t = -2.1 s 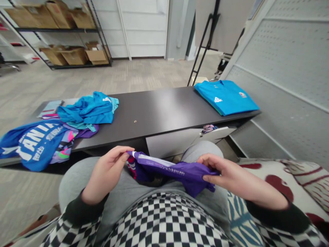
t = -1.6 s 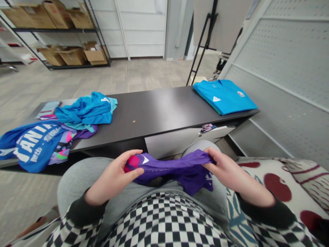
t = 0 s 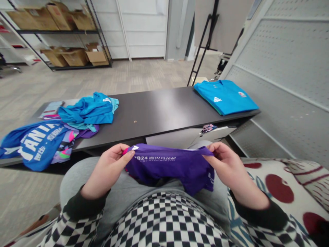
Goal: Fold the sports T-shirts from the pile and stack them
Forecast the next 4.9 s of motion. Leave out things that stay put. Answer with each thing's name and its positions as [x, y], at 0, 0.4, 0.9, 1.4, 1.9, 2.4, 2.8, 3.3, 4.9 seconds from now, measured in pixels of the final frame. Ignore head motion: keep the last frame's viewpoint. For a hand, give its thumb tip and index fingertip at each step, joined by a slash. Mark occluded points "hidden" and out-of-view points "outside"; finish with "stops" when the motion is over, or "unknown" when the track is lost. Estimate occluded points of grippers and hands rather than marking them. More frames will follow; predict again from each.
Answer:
purple T-shirt with pink patterned sleeve: [170, 165] [169, 159] [168, 154] [169, 154] [171, 155] [169, 151] [170, 153] [167, 150] [164, 176]
left hand: [136, 150]/[134, 153] [132, 142]/[131, 143] [137, 149]/[134, 143] [138, 154]/[138, 142] [140, 154]/[138, 155] [136, 150]/[132, 145] [139, 156]/[143, 146] [132, 137]/[131, 138] [117, 183]/[119, 186]
right hand: [201, 152]/[208, 154] [201, 137]/[200, 139] [196, 130]/[196, 134] [196, 132]/[197, 134] [198, 130]/[195, 132] [203, 125]/[202, 130] [201, 129]/[200, 136] [203, 126]/[199, 130] [206, 179]/[213, 179]

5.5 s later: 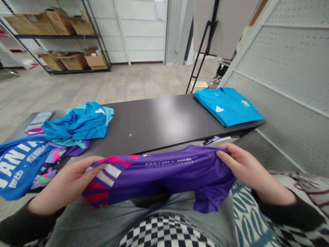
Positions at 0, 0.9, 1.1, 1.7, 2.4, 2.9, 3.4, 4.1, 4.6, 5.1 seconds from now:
purple T-shirt with pink patterned sleeve: [162, 176] [157, 134] [158, 133] [154, 134] [145, 133] [145, 134] [144, 135] [158, 134] stops
crumpled bunch of blue and turquoise T-shirts: [80, 123] [80, 123] [80, 123] [80, 123] [80, 123] [80, 123] [80, 123] [87, 119] [10, 82] [4, 113]
left hand: [104, 165]/[109, 162] [147, 124]/[140, 118] [150, 115]/[145, 111] [148, 111]/[142, 104] [139, 111]/[133, 104] [141, 106]/[133, 103] [142, 106]/[135, 100] [94, 126]/[81, 116] outside unknown
right hand: [215, 150]/[212, 151] [170, 119]/[174, 111] [168, 114]/[171, 107] [161, 107]/[166, 101] [155, 107]/[160, 101] [157, 102]/[161, 100] [155, 104]/[160, 100] [161, 105]/[164, 100] stops

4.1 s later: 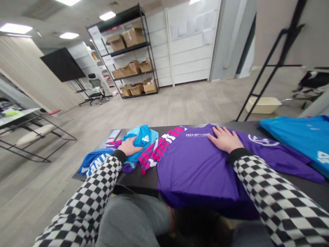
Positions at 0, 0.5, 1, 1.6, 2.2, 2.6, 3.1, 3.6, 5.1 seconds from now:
purple T-shirt with pink patterned sleeve: [200, 166] [202, 167] [202, 164] [196, 166] [197, 165] [196, 166] [195, 165] [192, 167] [203, 168]
crumpled bunch of blue and turquoise T-shirts: [139, 141] [110, 118] [104, 138] [96, 165] stops
left hand: [142, 147]/[136, 136] [103, 120]/[101, 115] unknown
right hand: [208, 134]/[211, 127] [208, 133]/[212, 127] [208, 133]/[213, 127] [204, 133]/[208, 127] [215, 136]/[217, 130] [216, 135]/[218, 128] [243, 149]/[240, 141] [243, 152]/[248, 142] [301, 178]/[300, 167]

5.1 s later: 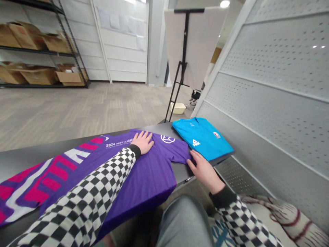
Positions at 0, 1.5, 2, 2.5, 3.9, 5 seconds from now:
purple T-shirt with pink patterned sleeve: [134, 175] [130, 183] [133, 182] [130, 177] [117, 184] [120, 187]
left hand: [153, 141]/[151, 133] [159, 142]/[155, 134] [158, 140]/[154, 132] [74, 162]/[76, 155] outside outside
right hand: [188, 159]/[188, 152] [168, 149]/[171, 140] [165, 148]/[171, 138] [166, 147]/[171, 138] [143, 204]/[138, 199] outside

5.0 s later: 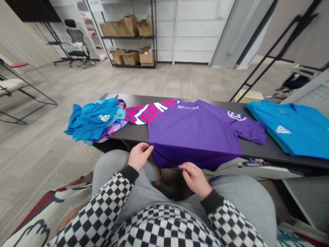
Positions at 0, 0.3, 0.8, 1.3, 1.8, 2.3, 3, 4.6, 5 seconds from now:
purple T-shirt with pink patterned sleeve: [191, 132] [191, 132] [192, 123] [193, 124] [194, 125] [183, 133] [188, 117] [188, 136] [186, 133]
left hand: [153, 146]/[151, 148] [153, 145]/[150, 148] [149, 147]/[149, 150] [144, 148]/[145, 153] [146, 149]/[145, 155] [154, 150]/[154, 151] [159, 153]/[161, 151] unknown
right hand: [185, 169]/[178, 169] [182, 154]/[174, 153] [157, 119]/[158, 112] [158, 119]/[160, 111] [161, 119]/[161, 111] [158, 109]/[159, 109] [145, 109]/[150, 101] [214, 101]/[215, 98] [207, 102]/[202, 97]

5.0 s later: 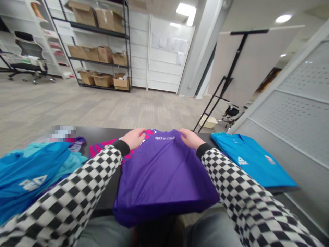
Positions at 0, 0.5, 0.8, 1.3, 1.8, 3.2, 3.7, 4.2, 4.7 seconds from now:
purple T-shirt with pink patterned sleeve: [163, 175] [165, 171] [165, 172] [165, 171] [165, 170] [168, 167] [166, 173] [166, 175] [170, 175]
left hand: [145, 134]/[147, 133] [155, 137]/[152, 130] [156, 137]/[153, 130] [159, 142]/[156, 133] [161, 144]/[156, 132] [151, 160]/[148, 147] [141, 174]/[137, 157] [136, 186]/[135, 167] [112, 218]/[110, 216]
right hand: [180, 137]/[175, 131] [175, 137]/[175, 131] [175, 136]/[175, 130] [172, 142]/[173, 132] unknown

